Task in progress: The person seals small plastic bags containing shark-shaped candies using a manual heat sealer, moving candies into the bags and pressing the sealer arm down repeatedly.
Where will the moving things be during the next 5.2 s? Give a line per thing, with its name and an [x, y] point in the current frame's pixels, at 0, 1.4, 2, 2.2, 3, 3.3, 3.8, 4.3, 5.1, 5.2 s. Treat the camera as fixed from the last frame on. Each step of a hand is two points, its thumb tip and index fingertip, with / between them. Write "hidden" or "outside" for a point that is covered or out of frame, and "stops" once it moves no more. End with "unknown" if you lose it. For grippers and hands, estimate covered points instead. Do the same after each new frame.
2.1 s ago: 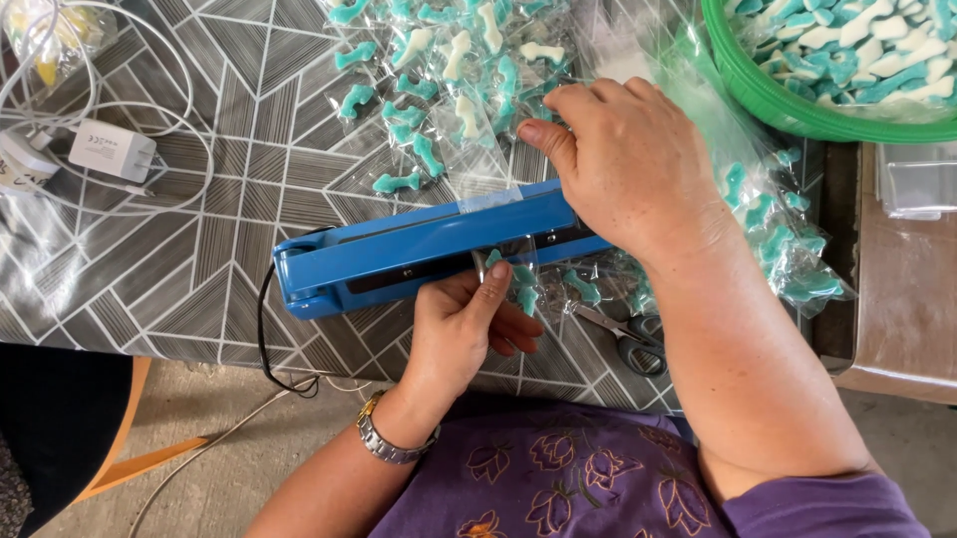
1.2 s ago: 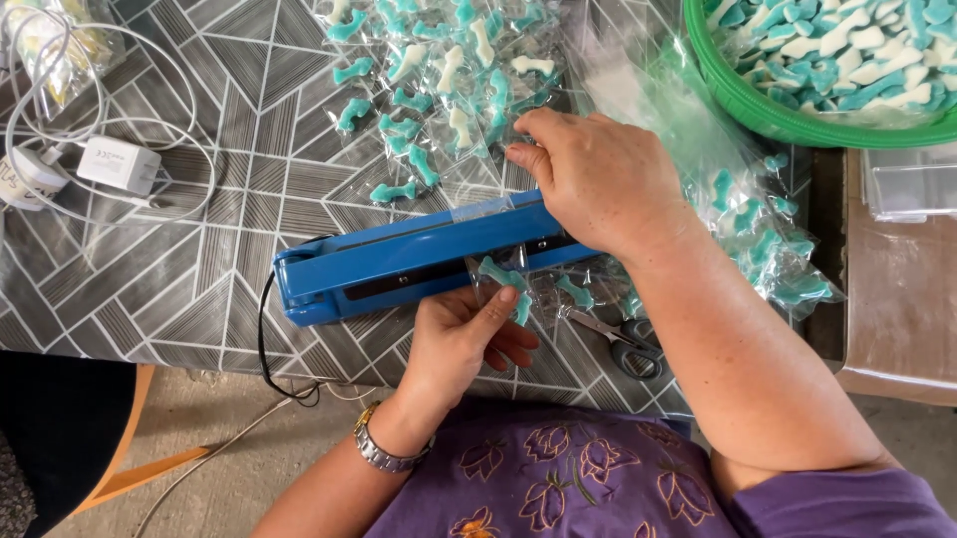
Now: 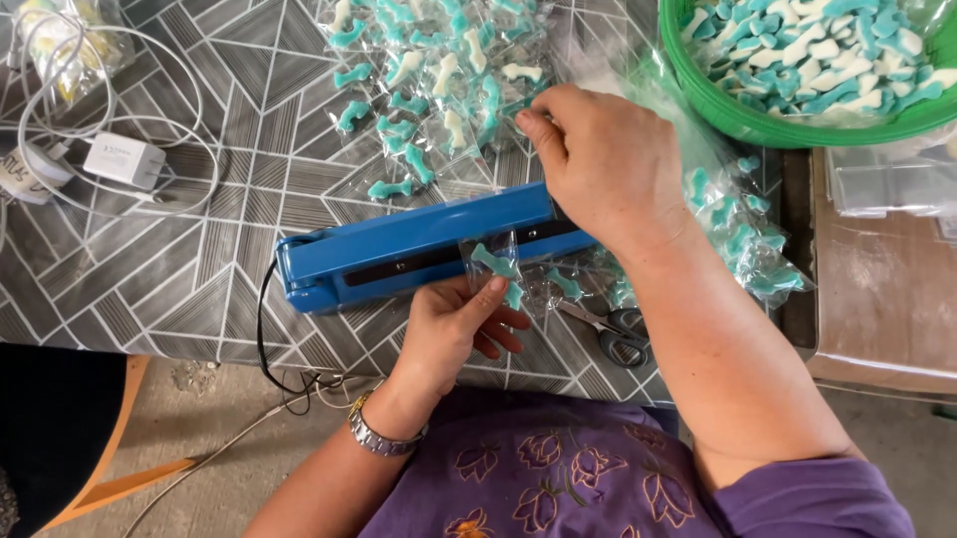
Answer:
clear packet with teal shark candy: [495, 263] [486, 260] [491, 256] [491, 256] [478, 254] [491, 259] [490, 251] [492, 254] [539, 305] [546, 310]
left hand: [504, 279]/[512, 295] [488, 285]/[499, 313] [494, 277]/[512, 303] [493, 277]/[511, 306] [493, 280]/[506, 316] [495, 279]/[515, 302] [491, 276]/[516, 297] [491, 280]/[515, 295] [527, 308]/[523, 314] [524, 306]/[512, 299]
right hand: [524, 121]/[537, 125] [463, 348]/[453, 239] [548, 204]/[539, 161] [551, 213]/[542, 203] [465, 351]/[470, 235] [543, 244]/[542, 222] [525, 213]/[509, 162] [520, 228]/[516, 187] [564, 304]/[586, 257] [565, 304]/[587, 262]

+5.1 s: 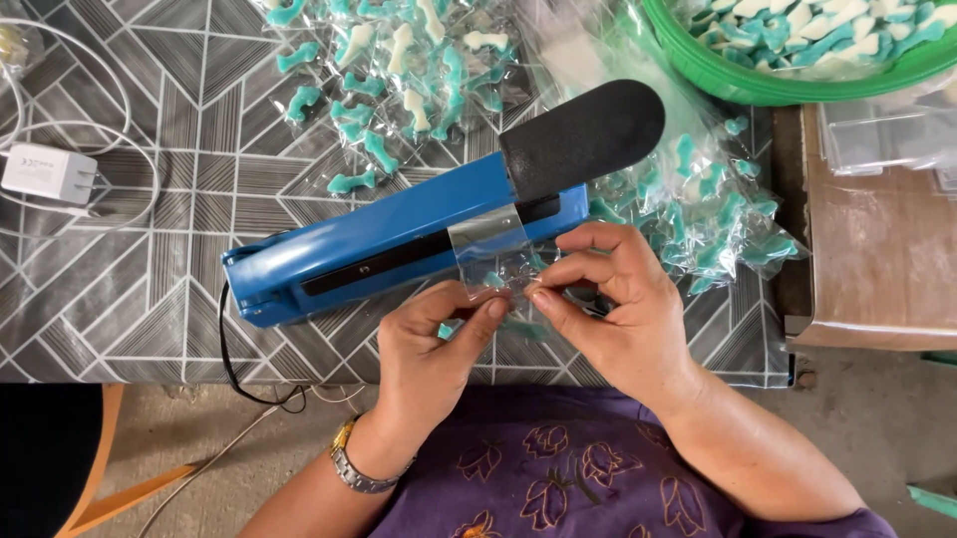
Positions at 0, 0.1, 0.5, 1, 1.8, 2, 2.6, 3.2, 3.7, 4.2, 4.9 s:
clear packet with teal shark candy: [508, 309] [517, 313] [523, 319] [542, 342] stops
small clear plastic bag: [492, 251] [492, 249] [495, 245] [451, 255] [534, 308] [537, 304] [536, 275] [545, 284] [554, 291] [559, 297] [545, 300]
teal shark candy: hidden hidden hidden hidden hidden hidden hidden [755, 164] [609, 283] [584, 291] [558, 299]
left hand: [501, 306]/[498, 311] [498, 304]/[484, 296] [522, 314]/[512, 264] [456, 276]/[433, 226] [535, 298]/[545, 304] [520, 290]/[543, 296] [521, 281]/[538, 259] [537, 299]/[552, 267] [551, 309]/[566, 277] [554, 308]/[571, 277] [558, 330]/[553, 261]
right hand: [541, 299]/[562, 246] [542, 298]/[563, 250] [536, 302]/[554, 254] [540, 346]/[533, 294] [542, 302]/[564, 295] [535, 307]/[560, 295] [783, 68]/[779, 43] [795, 147]/[793, 128] [645, 305]/[632, 308] [612, 304]/[583, 296] [573, 299]/[563, 295]

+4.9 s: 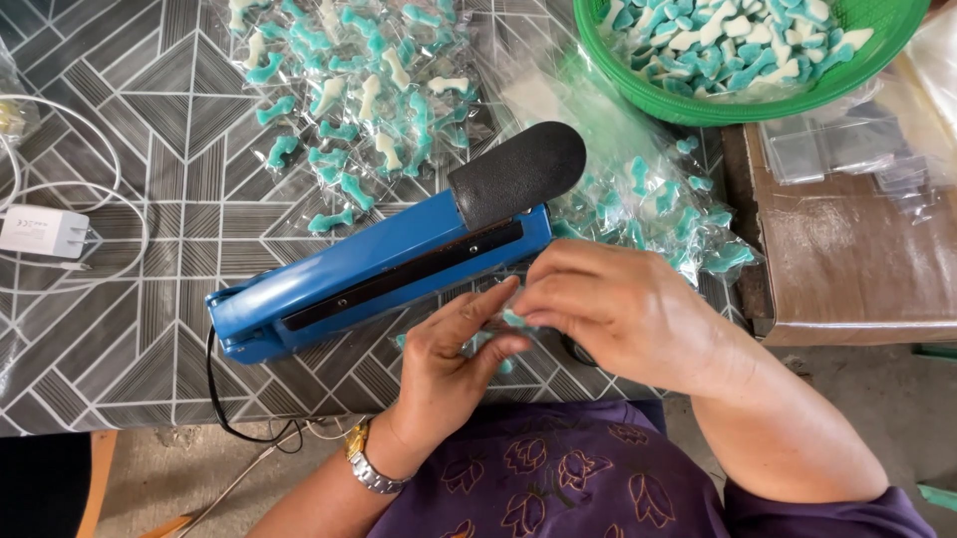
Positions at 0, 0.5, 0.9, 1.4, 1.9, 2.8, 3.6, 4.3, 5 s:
small clear plastic bag: [505, 318] [513, 306] [514, 317] [484, 304] [473, 293] [471, 283] [454, 268] [462, 268] [462, 268]
teal shark candy: [513, 317] [514, 317] [518, 327] [511, 332] [505, 337] [474, 302] [451, 270] [459, 270] [459, 270]
left hand: [523, 346]/[512, 283] [532, 359]/[514, 303] [527, 366]/[508, 311] [484, 315]/[477, 315] [472, 323]/[440, 282] [485, 329]/[495, 326] [456, 296]/[486, 309] [463, 286]/[498, 304] [461, 290]/[449, 337]
right hand: [527, 316]/[517, 312] [522, 296]/[526, 285] [513, 309]/[510, 302] [495, 320]/[497, 323] [503, 304]/[501, 301] [494, 267]/[506, 260] [495, 281]/[492, 262] [406, 148]/[430, 94] [412, 151]/[440, 116]

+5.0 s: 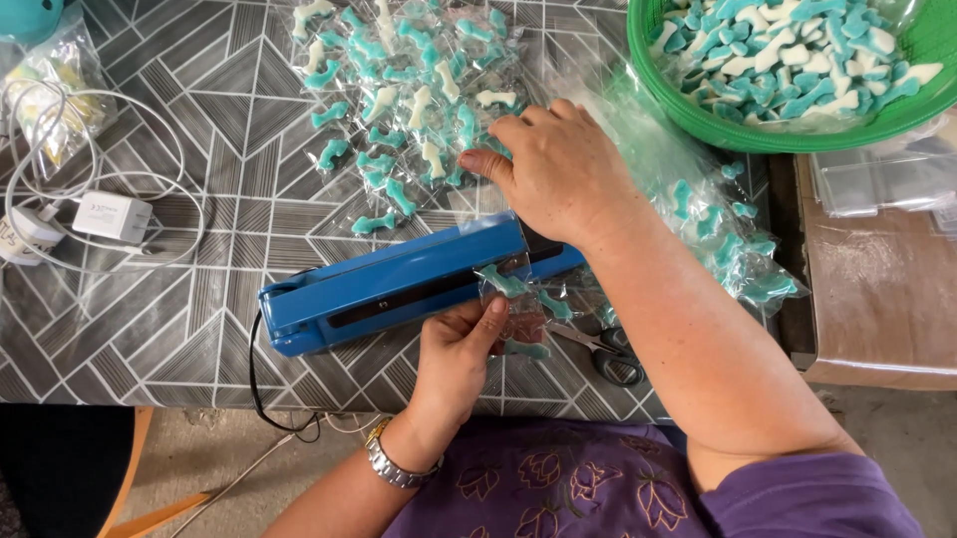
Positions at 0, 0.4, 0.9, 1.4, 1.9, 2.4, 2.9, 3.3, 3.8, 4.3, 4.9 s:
small clear plastic bag: [505, 279] [505, 282] [505, 280] [507, 282] [507, 284] [506, 281] [497, 284] [488, 289] stops
teal shark candy: [502, 281] [502, 282] [502, 282] [504, 283] [504, 286] [501, 283] [492, 286] [483, 291] stops
left hand: [503, 301]/[488, 346] [532, 311]/[535, 322] [543, 320]/[533, 323] [537, 314]/[533, 305] [528, 315]/[536, 311] [516, 305]/[533, 305] [506, 307]/[523, 304] [505, 304]/[519, 317] [517, 307]/[521, 315] [511, 315]/[518, 309] [507, 319]/[525, 315]
right hand: [466, 162]/[493, 129] [471, 156]/[499, 166] [476, 159]/[501, 170] [480, 155]/[502, 166] [483, 134]/[515, 132] [497, 153]/[530, 162] [445, 162]/[506, 147] [447, 161]/[504, 171] [457, 166]/[503, 187] [462, 168]/[501, 185] [472, 169]/[494, 176]

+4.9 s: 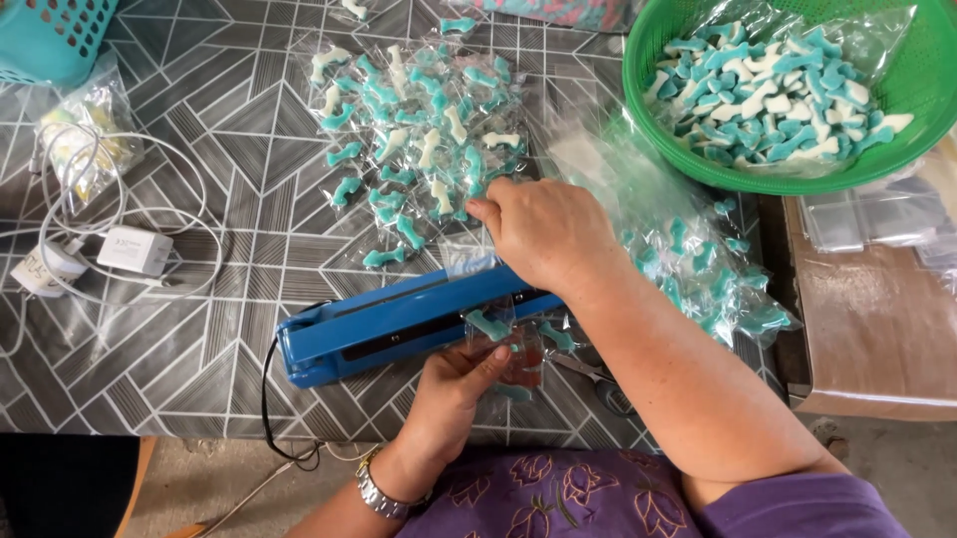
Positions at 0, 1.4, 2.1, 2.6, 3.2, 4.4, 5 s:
small clear plastic bag: [489, 321] [488, 320] [475, 327] [489, 316] [486, 316] [477, 338] [492, 337]
teal shark candy: [486, 324] [484, 322] [485, 320] [486, 319] [491, 325] [484, 344] [502, 393]
left hand: [509, 348]/[526, 344] [501, 339]/[515, 346] [499, 335]/[515, 350] [488, 343]/[500, 350] [495, 340]/[510, 348] [506, 357]/[515, 365] [487, 377]/[490, 371]
right hand: [476, 206]/[496, 211] [518, 401]/[516, 285] [466, 405]/[451, 307] [497, 279]/[499, 278] [504, 292]/[502, 291] [503, 332]/[502, 313] [514, 371]/[536, 330]

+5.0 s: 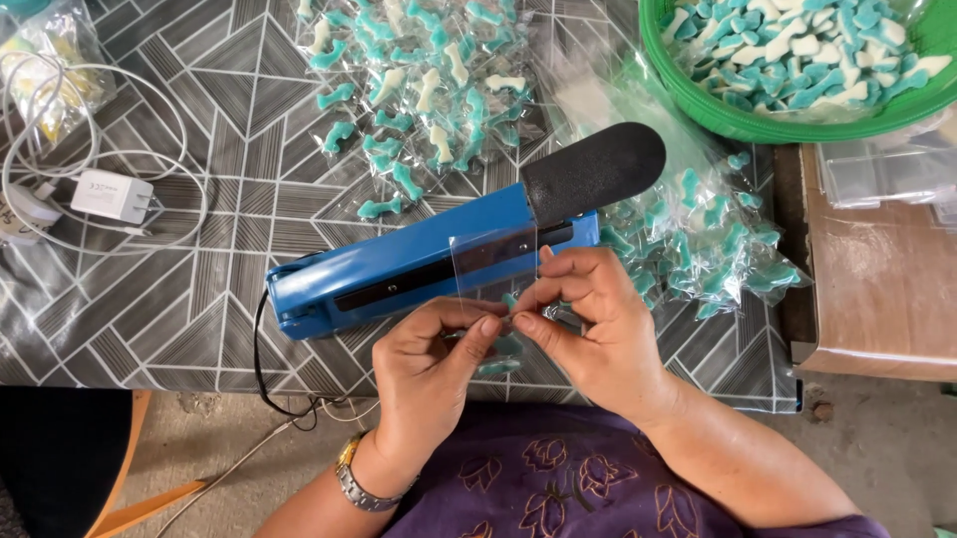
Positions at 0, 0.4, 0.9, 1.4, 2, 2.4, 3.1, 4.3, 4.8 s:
blue heat sealer: [461, 242] [461, 242] [461, 242] [452, 244] [448, 252] [449, 251] [445, 256] [443, 260] [447, 248]
teal shark candy: [507, 342] [512, 312] [491, 311] [489, 302] [491, 296] stops
left hand: [491, 325]/[494, 320] [522, 355]/[502, 336] [491, 323]/[492, 322] [485, 314]/[492, 319] [485, 308]/[490, 312] [486, 306]/[491, 310] [487, 307]/[491, 307] [492, 306]/[496, 316] [498, 304]/[494, 296]
right hand: [520, 321]/[545, 276] [548, 314]/[557, 271] [539, 288]/[554, 259] [485, 123]/[536, 70] [512, 148]/[522, 109] [513, 148]/[519, 111] [507, 160]/[510, 120] [509, 157]/[507, 136] [526, 130]/[543, 133]

